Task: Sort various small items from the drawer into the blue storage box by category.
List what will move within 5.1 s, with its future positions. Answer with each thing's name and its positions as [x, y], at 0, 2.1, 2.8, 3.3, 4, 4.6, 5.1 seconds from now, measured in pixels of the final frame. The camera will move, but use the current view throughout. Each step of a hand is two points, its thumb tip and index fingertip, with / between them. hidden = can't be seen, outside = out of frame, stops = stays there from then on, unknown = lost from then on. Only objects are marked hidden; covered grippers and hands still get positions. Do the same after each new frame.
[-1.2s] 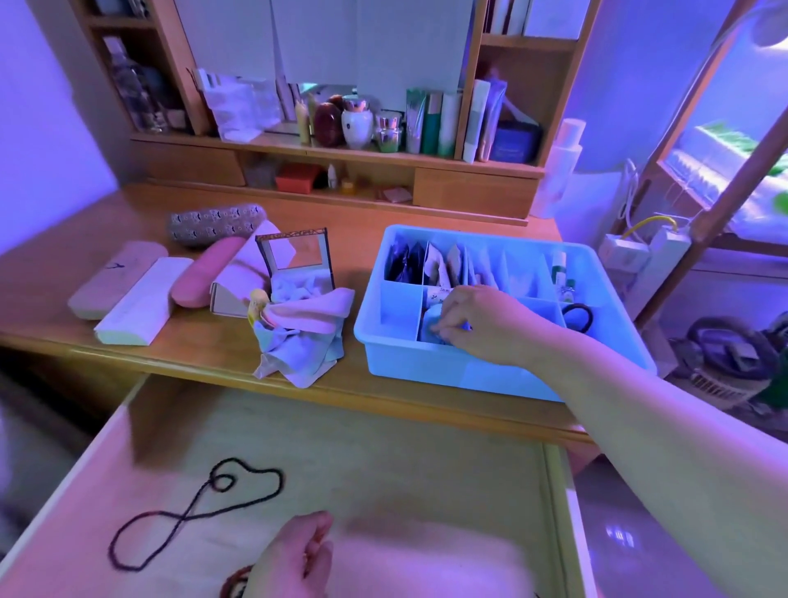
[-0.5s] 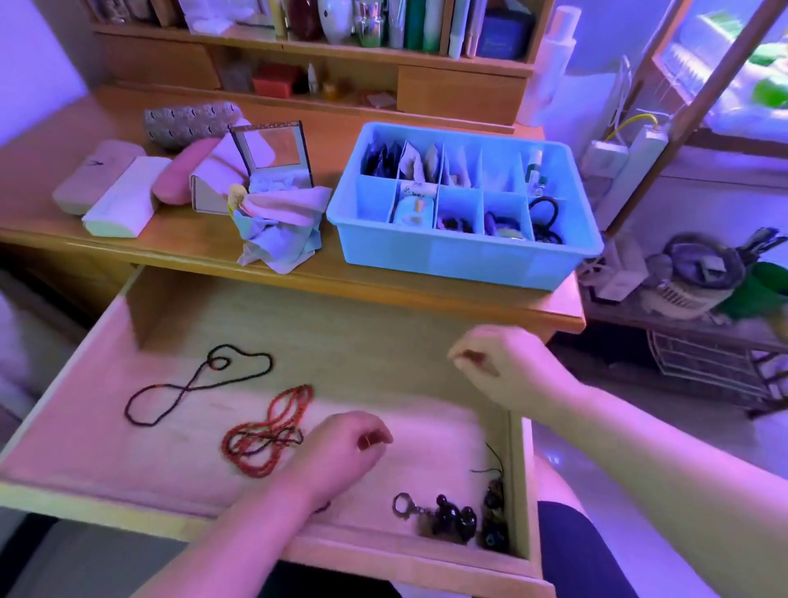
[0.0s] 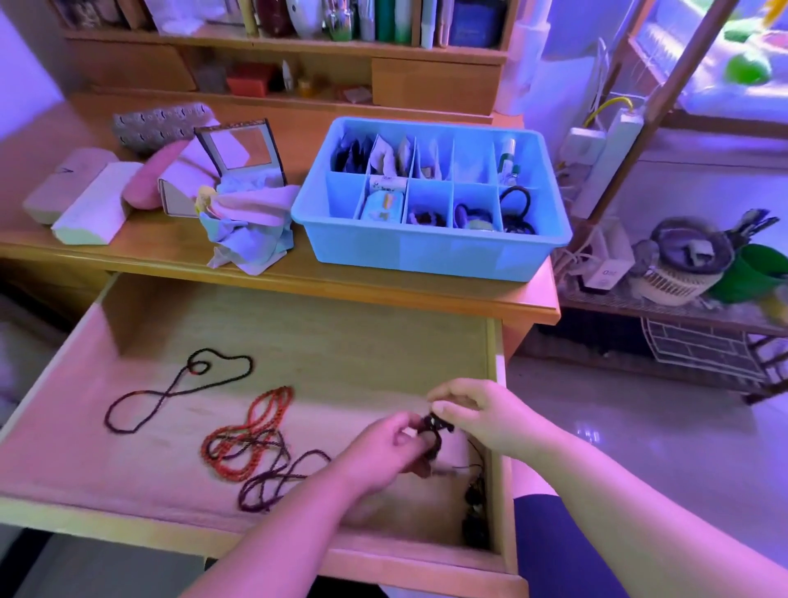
black figurine keychain: [432, 432] [338, 215] stops
round black pendant: [475, 530] [475, 530] [445, 485] [350, 340] [363, 107] [346, 211] [346, 211]
small black charm with cord: [475, 493] [440, 435] [380, 407] [324, 381] [310, 359] [299, 343] [326, 143]
left hand: [434, 439]/[434, 437] [440, 439]/[454, 442] [448, 487]/[444, 469] [342, 337]/[354, 334] [312, 414]/[318, 392] [275, 321]/[310, 327] [262, 349]/[291, 339]
right hand: [433, 406]/[424, 401] [447, 401]/[442, 392] [447, 394]/[438, 388] [342, 362]/[333, 339] [360, 73]/[367, 85] [280, 306]/[272, 292] [321, 116]/[313, 125]

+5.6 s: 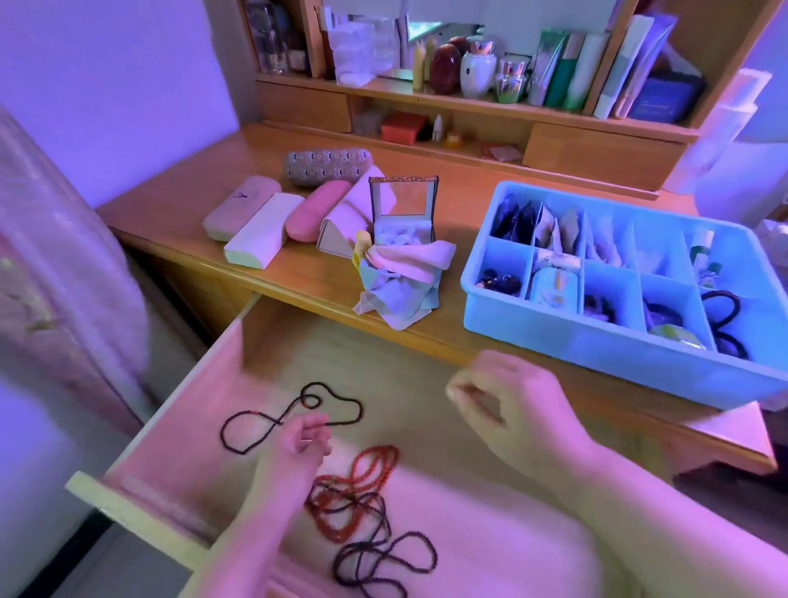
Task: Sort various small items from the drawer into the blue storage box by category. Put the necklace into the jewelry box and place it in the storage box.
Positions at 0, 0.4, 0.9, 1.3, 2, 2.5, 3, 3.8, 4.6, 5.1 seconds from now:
blue divided storage box: [628, 293] [628, 293] [628, 293] [639, 281] [614, 202] stops
bunch of pastel cloths: [403, 276] [403, 276] [403, 276] [403, 276] [403, 276] [414, 267] [359, 236] [399, 260] stops
jewelry box with window lid: [404, 215] [404, 215] [404, 215] [404, 215] [404, 215] [404, 215] [440, 196] [578, 310] stops
long dark bead necklace: [376, 549] [376, 549] [376, 549] [376, 549] [376, 549] [376, 549] [376, 549] [376, 549] [376, 549] [502, 528]
red bead necklace: [352, 491] [360, 494] [374, 483] [384, 473] stops
left hand: [318, 443]/[328, 423] [342, 495]/[344, 490] [387, 464]/[395, 440] [537, 342]/[536, 276] [543, 245]/[542, 187] [400, 290]/[412, 251] [353, 255]/[357, 241] [419, 334]/[415, 294] [318, 429]/[323, 401] [480, 514]/[489, 458]
right hand: [455, 385]/[453, 397] outside/[400, 571] [501, 486]/[491, 469] [664, 360]/[661, 325] [616, 261]/[642, 206] [450, 236]/[452, 208] [477, 158]/[478, 159] [637, 292]/[662, 264] [508, 504]/[505, 505] [510, 483]/[512, 507]

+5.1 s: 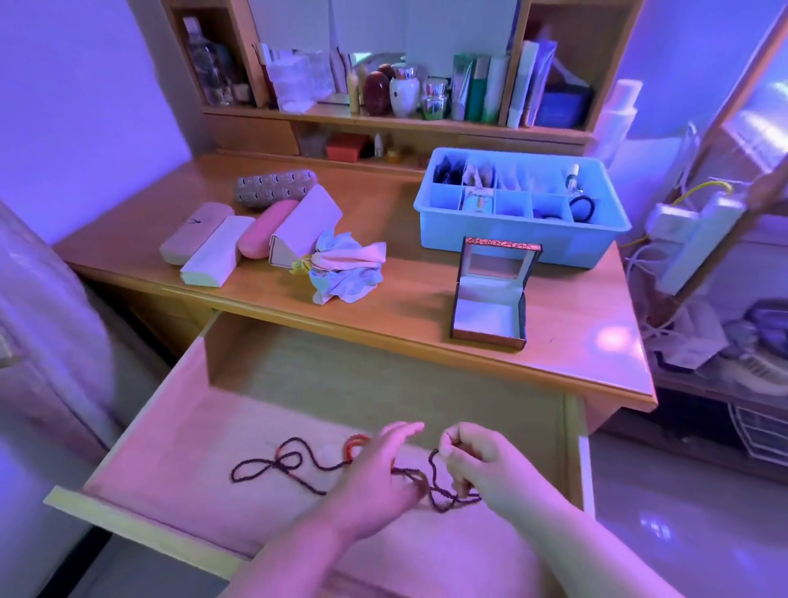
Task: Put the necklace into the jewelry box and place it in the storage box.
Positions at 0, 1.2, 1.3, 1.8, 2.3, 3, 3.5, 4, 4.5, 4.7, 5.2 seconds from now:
long dark bead necklace: [441, 485] [410, 430] [410, 441] [459, 444] [432, 418] [448, 418] [503, 444] [483, 427] [504, 423] [495, 410] [494, 374]
left hand: [425, 477]/[430, 430] [259, 372]/[253, 376] [286, 372]/[283, 383] [390, 347]/[398, 361] [308, 363]/[314, 385] [325, 377]/[324, 400] [507, 415]/[498, 410] [414, 415]/[416, 422] [502, 399]/[507, 378] [497, 409]/[491, 371] [473, 371]/[484, 365]
right hand: [442, 444]/[443, 462] [564, 420]/[575, 438] [547, 413]/[568, 436] [493, 406]/[498, 438] [564, 384]/[557, 399] [563, 381]/[564, 401] [493, 381]/[475, 418] [552, 390]/[540, 390] [496, 413]/[496, 412] [492, 407]/[487, 405] [522, 396]/[513, 364]

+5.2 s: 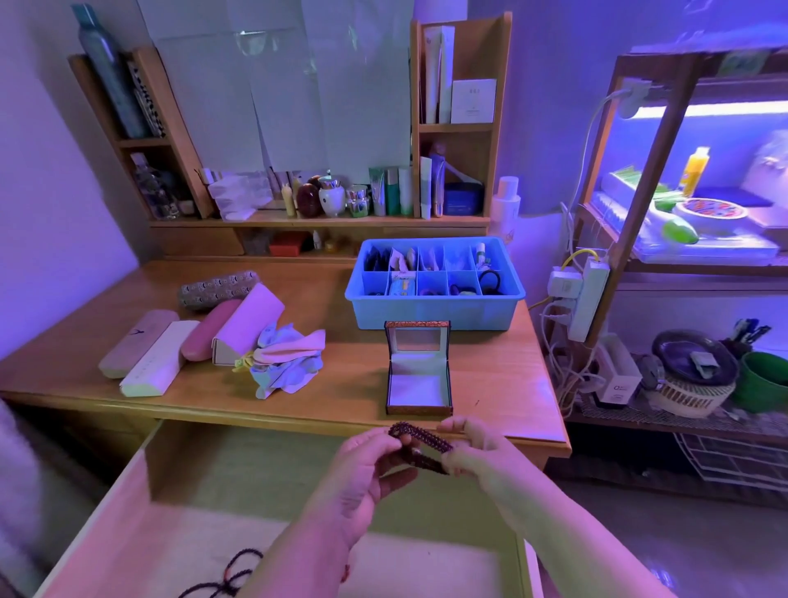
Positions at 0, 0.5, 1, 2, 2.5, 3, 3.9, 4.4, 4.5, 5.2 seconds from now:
long dark bead necklace: [421, 446] [419, 379] [418, 383] stops
dark bead necklace with red accents: [227, 576] hidden hidden [312, 524] [336, 468] [401, 530] [420, 491] [398, 494] [404, 489] [415, 491]
left hand: [401, 447]/[408, 440] [403, 375]/[393, 359] [406, 373]/[413, 364] [333, 520]/[339, 520] [223, 375]/[233, 394] [400, 495]/[398, 514] [429, 513]/[432, 500] [341, 499]/[335, 489] [356, 495]/[352, 508] [411, 461]/[410, 446]
right hand: [448, 463]/[436, 434] [440, 377]/[448, 366] [435, 376]/[436, 372] [338, 544]/[333, 501] [429, 493]/[431, 515] [405, 446]/[393, 478] [411, 438]/[398, 446] [435, 454]/[447, 467] [440, 453]/[445, 466] [414, 460]/[413, 477]

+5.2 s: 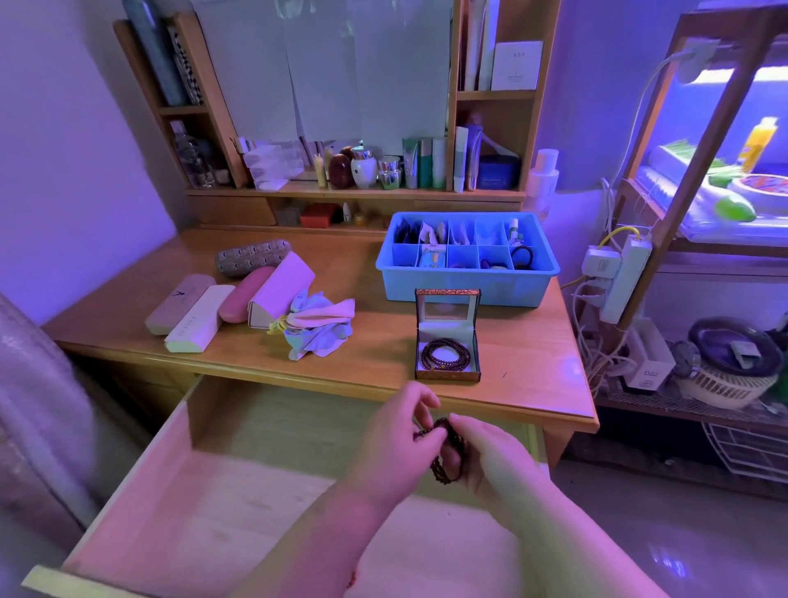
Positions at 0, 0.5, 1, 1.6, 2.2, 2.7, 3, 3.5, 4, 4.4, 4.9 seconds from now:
dark bead necklace with red accents: [445, 449] [436, 428] [448, 340] [443, 351] stops
red bead necklace: [349, 539] [349, 539] [349, 539] [349, 539] [409, 524] [384, 456] [421, 487] [405, 458] [432, 478] [418, 460] [430, 478]
left hand: [440, 422]/[440, 407] [428, 432]/[424, 405] [437, 339]/[436, 339] [345, 505]/[329, 500] [373, 444]/[372, 475] [283, 410]/[293, 423] [420, 438]/[418, 461] [296, 412]/[294, 434] [434, 440]/[419, 453] [370, 462]/[362, 456] [422, 441]/[427, 416]
right hand: [442, 423]/[441, 438] [448, 433]/[445, 419] [463, 337]/[465, 335] [416, 537]/[415, 532] [424, 496]/[422, 503] [483, 431]/[489, 450] [417, 424]/[410, 455] [491, 421]/[483, 429] [416, 439]/[420, 466] [468, 418]/[460, 424] [412, 448]/[409, 458]

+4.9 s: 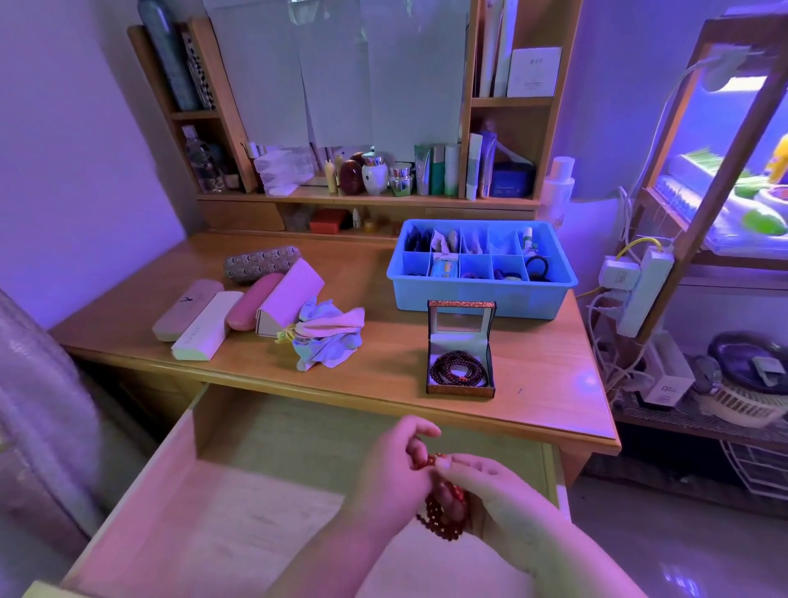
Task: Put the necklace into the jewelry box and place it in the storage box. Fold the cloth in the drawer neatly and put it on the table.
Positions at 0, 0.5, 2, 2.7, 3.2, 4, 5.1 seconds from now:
jewelry box with window lid: [461, 349] [461, 349] [464, 353] [462, 359] [495, 239] [495, 257] [511, 250]
red bead necklace: [443, 499] [452, 490] [463, 365] [461, 359] [500, 233] [494, 253] [510, 245]
left hand: [435, 462]/[441, 435] [441, 481]/[438, 445] [454, 318]/[459, 306] [437, 384]/[431, 343] [407, 352]/[411, 337] [411, 353]/[415, 333] [414, 356]/[416, 339]
right hand: [426, 471]/[422, 480] [451, 482]/[445, 478] [471, 398]/[494, 312] [470, 398]/[481, 313] [492, 269]/[510, 234] [503, 277]/[514, 232] [458, 312]/[454, 308]

